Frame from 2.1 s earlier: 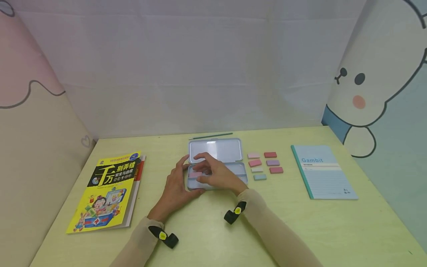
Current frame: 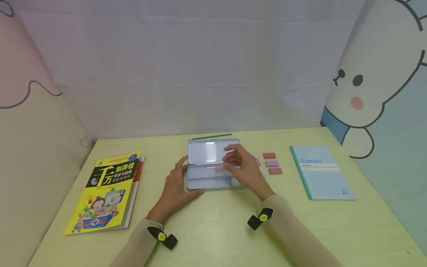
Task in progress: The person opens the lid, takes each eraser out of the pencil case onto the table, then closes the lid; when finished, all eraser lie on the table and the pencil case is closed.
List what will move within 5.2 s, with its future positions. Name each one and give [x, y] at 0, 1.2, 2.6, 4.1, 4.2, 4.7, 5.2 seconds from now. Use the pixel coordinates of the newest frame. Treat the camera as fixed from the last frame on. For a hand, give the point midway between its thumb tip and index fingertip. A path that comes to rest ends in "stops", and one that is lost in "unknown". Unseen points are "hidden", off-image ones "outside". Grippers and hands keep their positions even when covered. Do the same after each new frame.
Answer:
light pink eraser: [221, 169] [246, 171] [260, 172] [275, 178] stops
right hand: [223, 158] [249, 159] [264, 160] [280, 166] stops

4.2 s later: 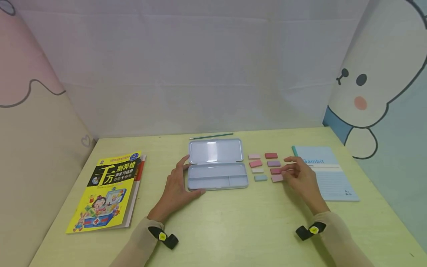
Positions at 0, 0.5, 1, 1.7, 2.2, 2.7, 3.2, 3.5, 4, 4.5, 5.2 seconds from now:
pale blue pencil case: [218, 165] [218, 165] [218, 165] [218, 165] [218, 165] [218, 165] [218, 165] [218, 164] [218, 164] [218, 165] [219, 174]
right hand: [282, 166] [284, 166] [285, 165] [272, 155] [258, 147] [248, 144] [245, 141] [245, 139] [246, 136] [248, 135] [244, 146]

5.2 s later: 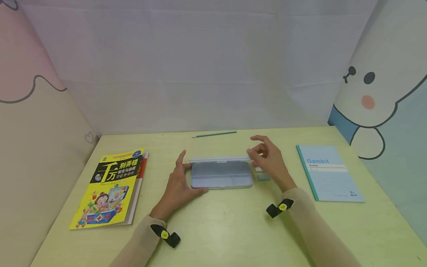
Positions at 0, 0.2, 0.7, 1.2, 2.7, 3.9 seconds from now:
right hand: [248, 145] [246, 151] [241, 161] [232, 164] [221, 170] [221, 172]

